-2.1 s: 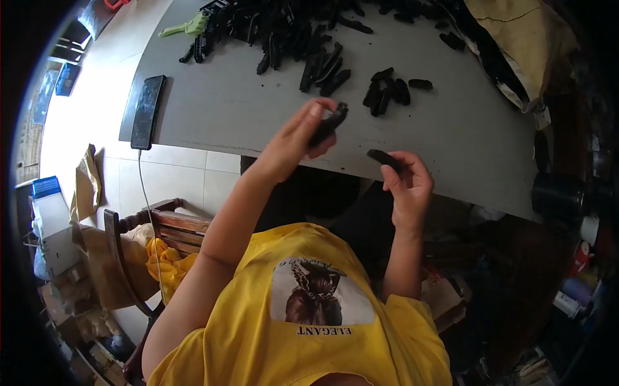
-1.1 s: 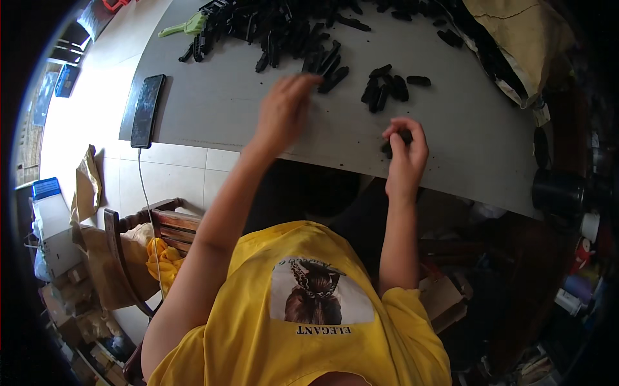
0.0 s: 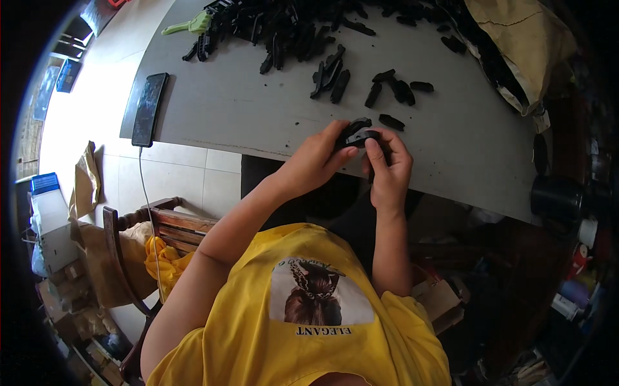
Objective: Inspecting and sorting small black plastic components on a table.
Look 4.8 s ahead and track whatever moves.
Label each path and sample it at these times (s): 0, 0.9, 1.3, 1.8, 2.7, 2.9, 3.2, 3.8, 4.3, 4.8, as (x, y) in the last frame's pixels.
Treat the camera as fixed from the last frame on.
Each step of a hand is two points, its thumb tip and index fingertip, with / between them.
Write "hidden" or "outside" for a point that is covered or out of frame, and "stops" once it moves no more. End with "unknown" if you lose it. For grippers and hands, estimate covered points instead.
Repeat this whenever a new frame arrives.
long black plastic piece: (317, 80) (316, 91) (332, 107) (358, 153) hidden hidden hidden hidden hidden hidden
short black plastic piece: (392, 122) (392, 122) (359, 137) (371, 165) hidden hidden hidden hidden hidden hidden
long black plastic piece: (340, 86) (340, 86) (340, 86) (340, 86) (350, 104) (366, 121) (380, 140) hidden hidden hidden
short black plastic piece: (373, 94) (373, 94) (373, 94) (373, 94) (384, 119) (375, 147) (383, 149) hidden hidden hidden
long black plastic piece: hidden hidden hidden hidden hidden (309, 83) (309, 83) (309, 76) (348, 117) (369, 147)
short black plastic piece: hidden hidden hidden hidden (398, 91) (398, 91) (398, 91) (399, 91) (364, 140) (383, 156)
left hand: (351, 147)/(350, 126) (308, 84)/(320, 72) (327, 122)/(321, 110) (348, 172)/(351, 152) (343, 106)/(343, 90) (364, 131)/(361, 115) (370, 157)/(375, 133) (300, 88)/(319, 76) (345, 125)/(340, 117) (356, 165)/(353, 151)
right hand: (369, 140)/(367, 133) (402, 124)/(408, 115) (368, 138)/(365, 128) (362, 164)/(364, 148) (383, 122)/(386, 109) (371, 149)/(376, 135) (376, 154)/(384, 136) (400, 102)/(406, 90) (354, 143)/(362, 136) (366, 150)/(373, 140)

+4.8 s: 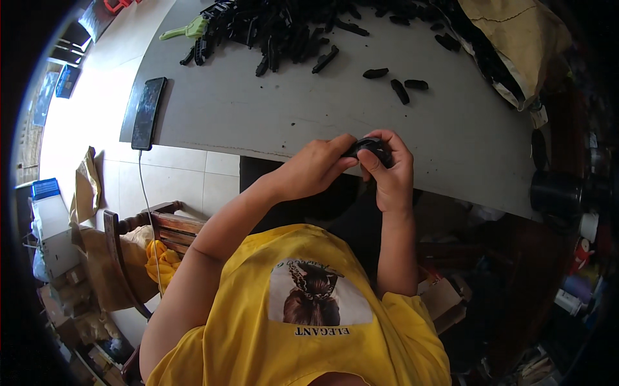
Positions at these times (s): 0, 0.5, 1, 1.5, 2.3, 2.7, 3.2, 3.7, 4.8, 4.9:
long black plastic piece: (326, 59) (329, 55) (349, 106) (363, 143) hidden hidden hidden hidden hidden hidden
short black plastic piece: (399, 92) (398, 89) (369, 118) (375, 148) hidden hidden hidden hidden hidden hidden
short black plastic piece: (375, 73) (375, 73) (375, 73) (375, 73) (375, 73) (382, 103) (372, 139) (379, 138) hidden hidden
short black plastic piece: (416, 85) (416, 85) (416, 85) (416, 85) (416, 85) (416, 85) (416, 85) (416, 85) (385, 150) (384, 152)
long black plastic piece: hidden hidden hidden hidden hidden (326, 102) (363, 130) (366, 142) hidden hidden
long black plastic piece: hidden hidden hidden hidden hidden (319, 81) (319, 88) (319, 88) (360, 133) (362, 134)
bunch of long black plastic pieces: hidden hidden hidden (282, 48) (291, 66) (280, 73) (285, 78) stops
left hand: (352, 163)/(349, 149) (327, 75)/(325, 64) (345, 114)/(344, 106) (352, 159)/(359, 135) (324, 81)/(327, 56) (323, 112)/(318, 95) (358, 154)/(356, 127) (357, 153)/(359, 129) (355, 154)/(354, 129) (355, 156)/(354, 130)
right hand: (361, 148)/(369, 138) (405, 92)/(409, 89) (372, 123)/(362, 110) (364, 147)/(369, 130) (382, 85)/(386, 75) (378, 113)/(384, 99) (366, 146)/(372, 135) (376, 137)/(380, 123) (362, 141)/(376, 144) (360, 141)/(376, 143)

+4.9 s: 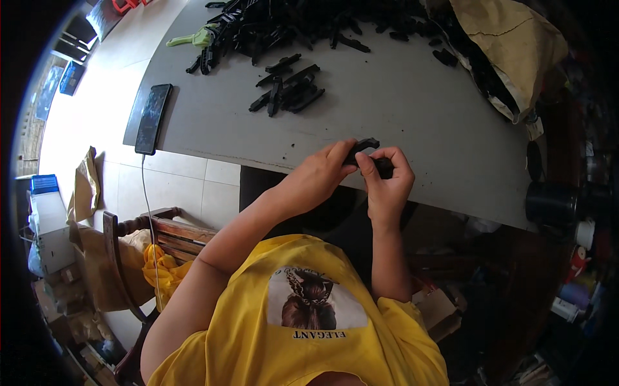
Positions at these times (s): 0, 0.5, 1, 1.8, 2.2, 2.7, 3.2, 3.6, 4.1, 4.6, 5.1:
short black plastic piece: (380, 165) (372, 188) hidden hidden hidden hidden hidden hidden hidden hidden hidden
long black plastic piece: (360, 148) (351, 188) hidden hidden hidden hidden hidden hidden hidden hidden hidden
bunch of long black plastic pieces: (287, 92) (287, 92) (293, 82) (296, 76) (294, 112) (282, 121) stops
bunch of mixed black plastic pieces: hidden hidden (402, 24) (398, 49) (373, 108) (358, 114) stops
long black plastic piece: hidden hidden hidden hidden hidden (303, 140) (301, 153) (326, 169) (342, 185) (363, 176) hidden
short black plastic piece: hidden hidden hidden hidden hidden (347, 150) (355, 159) (345, 183) (352, 184) hidden hidden
long black plastic piece: hidden hidden hidden hidden hidden hidden (301, 136) (301, 136) (301, 136) (301, 136) (287, 155)
short black plastic piece: hidden hidden hidden hidden hidden hidden hidden (386, 122) (386, 122) (386, 122) (401, 137)
left hand: (353, 169)/(352, 144) (344, 204)/(348, 182) (311, 109)/(305, 75) (309, 110)/(308, 82) (305, 140)/(313, 113) (293, 148)/(293, 134) (306, 172)/(309, 157) (320, 181)/(323, 166) (338, 202)/(345, 175) (320, 173)/(321, 150) (285, 161)/(280, 145)
right hand: (358, 155)/(373, 157) (359, 188)/(361, 181) (422, 91)/(425, 84) (374, 55)/(390, 37) (342, 113)/(359, 86) (366, 153)/(366, 141) (351, 162)/(356, 154) (356, 182)/(355, 172) (348, 192)/(352, 168) (367, 166)/(371, 156) (387, 154)/(400, 154)

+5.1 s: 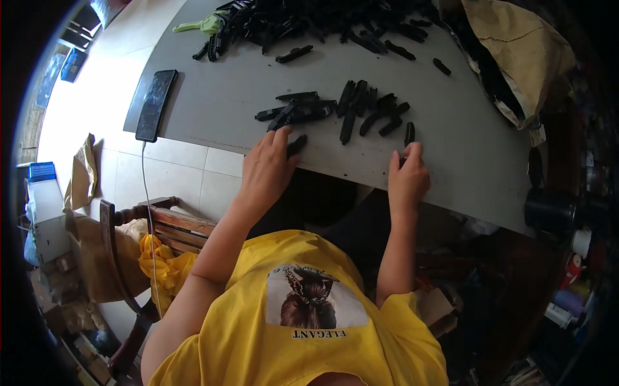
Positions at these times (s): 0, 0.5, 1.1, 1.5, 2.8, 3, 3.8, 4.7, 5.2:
long black plastic piece: (295, 147) (320, 155) (340, 161) (353, 169) hidden hidden hidden hidden hidden
short black plastic piece: (409, 135) (387, 160) (345, 194) (364, 189) hidden hidden hidden hidden hidden
long black plastic piece: hidden hidden hidden (309, 117) (354, 164) (353, 164) hidden hidden hidden
short black plastic piece: (390, 126) (390, 126) (390, 126) (390, 126) (364, 177) (364, 179) hidden hidden hidden
long black plastic piece: hidden hidden hidden hidden (299, 132) (299, 132) (295, 121) (345, 161) (347, 182)
short black plastic piece: hidden hidden hidden hidden (370, 123) (370, 123) (367, 127) (351, 176) (360, 177)
left hand: (291, 153)/(288, 137) (326, 166)/(319, 150) (334, 171)/(335, 163) (343, 192)/(344, 165) (347, 187)/(345, 154) (345, 189)/(348, 158) (304, 150)/(301, 132) (335, 186)/(338, 153) (336, 196)/(343, 173)
right hand: (394, 151)/(407, 152) (383, 169)/(387, 159) (348, 200)/(346, 189) (355, 189)/(360, 183) (365, 171)/(366, 174) (363, 176)/(365, 177) (375, 135)/(373, 121) (348, 182)/(348, 165) (357, 177)/(356, 161)

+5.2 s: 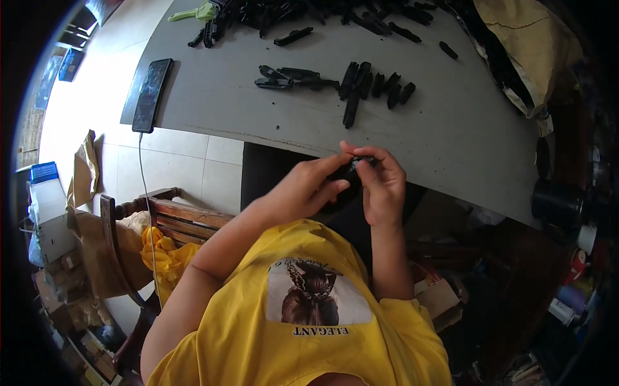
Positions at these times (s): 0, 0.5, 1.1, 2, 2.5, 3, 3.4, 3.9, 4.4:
long black plastic piece: (274, 84) (279, 97) (344, 134) (354, 152) (357, 169) hidden hidden hidden hidden
short black plastic piece: (394, 96) (391, 104) (362, 151) (370, 169) (370, 167) hidden hidden hidden hidden
long black plastic piece: (273, 73) (273, 73) (273, 73) (273, 73) (273, 73) (275, 84) (303, 120) (353, 153) (344, 187)
short black plastic piece: (407, 93) (407, 93) (407, 93) (407, 93) (407, 93) (416, 98) (359, 147) (373, 169) (366, 189)
left hand: (339, 183)/(347, 159) (277, 103)/(276, 88) (340, 163)/(343, 129) (349, 182)/(350, 144) (349, 190)/(357, 162) (274, 89)/(273, 74) (313, 127)/(304, 118) (348, 172)/(350, 147) (343, 204)/(346, 184)
right hand: (361, 162)/(360, 145) (392, 111)/(392, 103) (350, 154)/(356, 141) (355, 174)/(369, 167) (359, 176)/(365, 157) (413, 100)/(422, 92) (372, 139)/(372, 143) (361, 153)/(377, 143) (351, 199)/(360, 176)

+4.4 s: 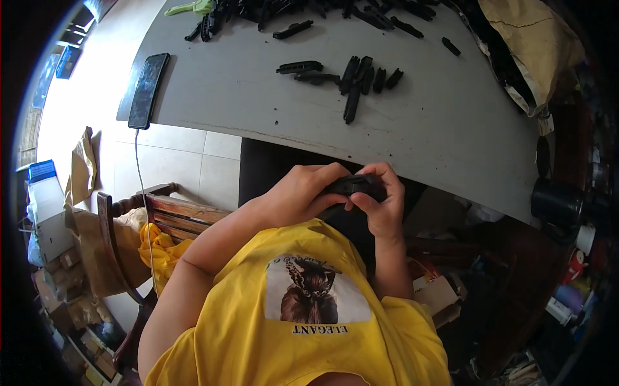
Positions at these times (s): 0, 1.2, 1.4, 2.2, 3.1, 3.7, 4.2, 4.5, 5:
long black plastic piece: (316, 77) (319, 87) (322, 101) (363, 153) hidden hidden hidden hidden hidden
short black plastic piece: (394, 79) (398, 85) (404, 100) (381, 152) hidden hidden hidden hidden hidden
long black plastic piece: (300, 68) (300, 68) (300, 68) (300, 68) (338, 109) (368, 133) (374, 156) (400, 111) hidden
short black plastic piece: (379, 80) (379, 80) (379, 80) (379, 80) (368, 136) (372, 151) (386, 159) hidden hidden
long black plastic piece: (351, 106) (351, 106) (351, 106) (351, 106) (351, 106) (351, 106) (351, 106) (349, 100) (330, 103)
left hand: (343, 201)/(346, 180) (311, 96)/(311, 81) (322, 114)/(314, 101) (360, 165)/(367, 143) (338, 126)/(333, 105) (357, 159)/(359, 126) (360, 173)/(364, 152) (341, 118)/(357, 103) (314, 109)/(320, 95)
right hand: (352, 196)/(361, 172) (403, 92)/(407, 79) (402, 103)/(409, 95) (381, 155)/(384, 134) (372, 131)/(372, 122) (379, 145)/(383, 131) (381, 155)/(378, 151) (390, 96)/(390, 89) (376, 92)/(378, 75)

